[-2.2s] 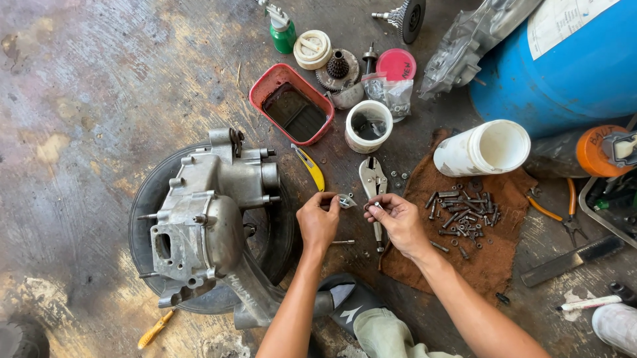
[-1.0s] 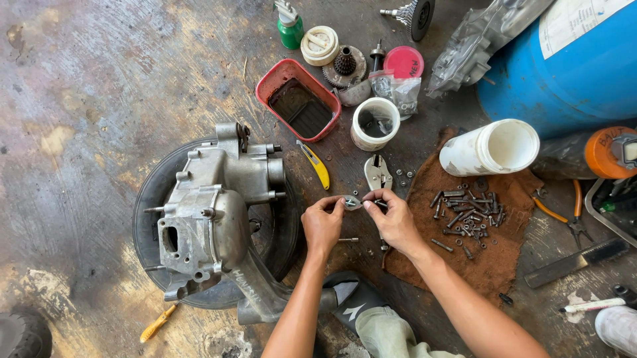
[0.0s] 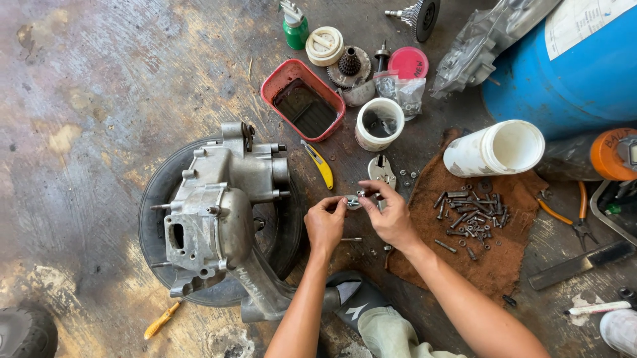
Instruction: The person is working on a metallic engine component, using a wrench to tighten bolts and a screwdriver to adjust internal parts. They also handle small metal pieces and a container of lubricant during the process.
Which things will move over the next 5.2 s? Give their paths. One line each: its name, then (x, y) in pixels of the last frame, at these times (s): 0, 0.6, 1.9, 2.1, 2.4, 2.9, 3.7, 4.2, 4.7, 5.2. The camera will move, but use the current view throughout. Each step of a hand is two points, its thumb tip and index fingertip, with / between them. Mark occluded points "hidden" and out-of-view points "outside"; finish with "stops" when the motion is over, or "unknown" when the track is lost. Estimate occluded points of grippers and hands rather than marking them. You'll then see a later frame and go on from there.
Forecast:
right hand: (360, 200)/(355, 186) (358, 191)/(351, 183) (361, 193)/(359, 188) (359, 191)/(361, 189) (351, 201)/(351, 198) (358, 207)/(353, 197) stops

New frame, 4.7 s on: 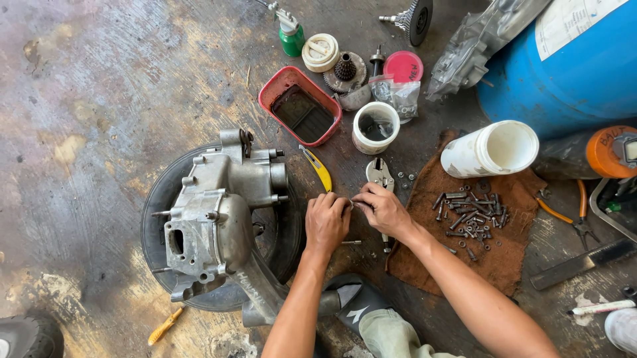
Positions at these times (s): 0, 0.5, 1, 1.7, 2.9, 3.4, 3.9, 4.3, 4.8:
small oval metal plate: (351, 204) (352, 202) (378, 153) (366, 139) hidden hidden hidden hidden hidden
white plastic parts jar: (376, 128) (376, 128) (376, 128) (364, 128) (354, 143) stops
clear plastic bag of small parts: (397, 96) (397, 96) (397, 96) (388, 90) (379, 99) (358, 119) (356, 139) (354, 139) hidden
translucent white inner lid: hidden hidden hidden hidden hidden (398, 94) (392, 104) (394, 97) (357, 138)
left hand: (350, 207)/(347, 205) (350, 202)/(345, 204) (374, 156)/(368, 157) (369, 150)/(356, 147) (363, 148)/(339, 123) (354, 133)/(343, 119) (359, 143)/(348, 139) (363, 147)/(345, 143) (344, 145)/(339, 123)
right hand: (357, 203)/(354, 202) (358, 200)/(356, 202) (384, 147)/(382, 148) (403, 100)/(407, 75) (385, 93)/(388, 91) (375, 119)/(370, 121) (387, 128)/(387, 117) (391, 123)/(387, 117) (370, 142)/(364, 131)

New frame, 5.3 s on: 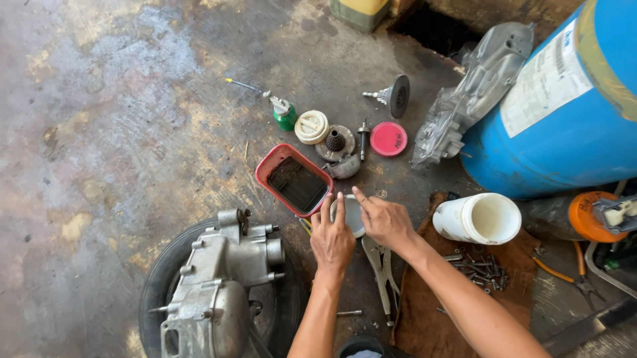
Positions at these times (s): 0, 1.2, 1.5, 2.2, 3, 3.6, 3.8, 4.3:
white plastic parts jar: (349, 220) (350, 216) (351, 217) (347, 224) (347, 226) (347, 226) (361, 211) (378, 181)
pink lid marked NEW: (388, 138) (375, 154) (376, 171) (343, 209) (345, 210) (346, 208) (364, 191) (387, 168)
left hand: (339, 223)/(338, 194) (336, 223)/(336, 191) (334, 224)/(331, 193) (357, 236)/(328, 206) (360, 236)/(328, 205) (358, 236)/(330, 208) (371, 221)/(342, 190) (353, 223)/(347, 207)
right hand: (362, 209)/(352, 187) (363, 164)/(379, 152) (369, 188)/(381, 158) (352, 232)/(341, 190) (341, 233)/(352, 187) (350, 234)/(346, 182) (365, 215)/(364, 163) (385, 188)/(392, 165)

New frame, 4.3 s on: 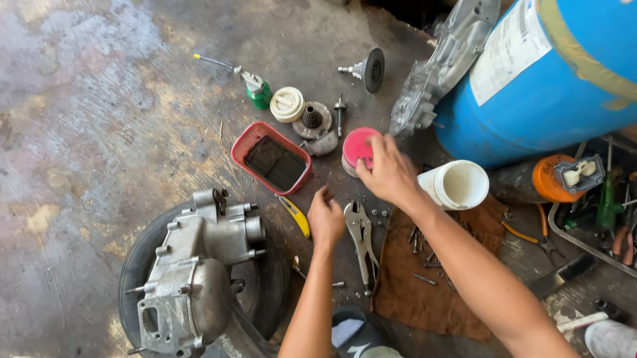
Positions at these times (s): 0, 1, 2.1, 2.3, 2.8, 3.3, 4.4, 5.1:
pink lid marked NEW: (363, 148) (350, 143) stops
round domed metal engine cover: (211, 298) (211, 298) (211, 298) (211, 298) (211, 298) (192, 302) (190, 316) (277, 288)
left hand: (332, 204)/(327, 189) (357, 247)/(361, 238) (313, 243)/(359, 230) (302, 255)/(305, 243) (177, 320)/(161, 287) (160, 301)/(149, 283) (159, 299)/(145, 282) (178, 300)/(143, 281)
right hand: (361, 167)/(368, 144) (400, 265)/(396, 259) (347, 294)/(334, 259) (323, 263)/(316, 246) (310, 261)/(309, 250) (155, 294)/(178, 240) (183, 278)/(184, 256) (308, 218)/(287, 209)

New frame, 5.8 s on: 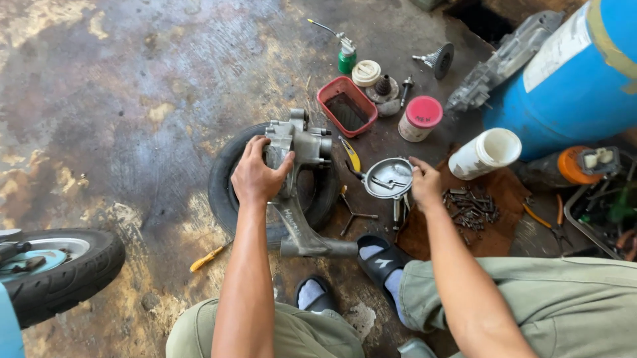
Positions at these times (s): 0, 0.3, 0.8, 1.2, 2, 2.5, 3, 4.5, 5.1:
round domed metal engine cover: (389, 178) (370, 196) stops
dark engine bolt: hidden hidden hidden hidden hidden (330, 162) (324, 171) (292, 180) (292, 181)
left hand: (294, 159)/(268, 143) (294, 157)/(270, 141) (292, 157)/(269, 142) (285, 153)/(267, 144) (270, 148)/(270, 139) (274, 152)/(269, 136) (272, 153)/(265, 136) (264, 152)/(265, 135) (264, 152)/(264, 136)
right hand: (414, 171)/(407, 160) (395, 198)/(397, 183) (387, 203)/(391, 196) (404, 190)/(405, 186) (407, 169)/(409, 168) (328, 170)/(327, 164) (323, 175)/(321, 169) (298, 184)/(297, 180) (298, 187)/(298, 180)

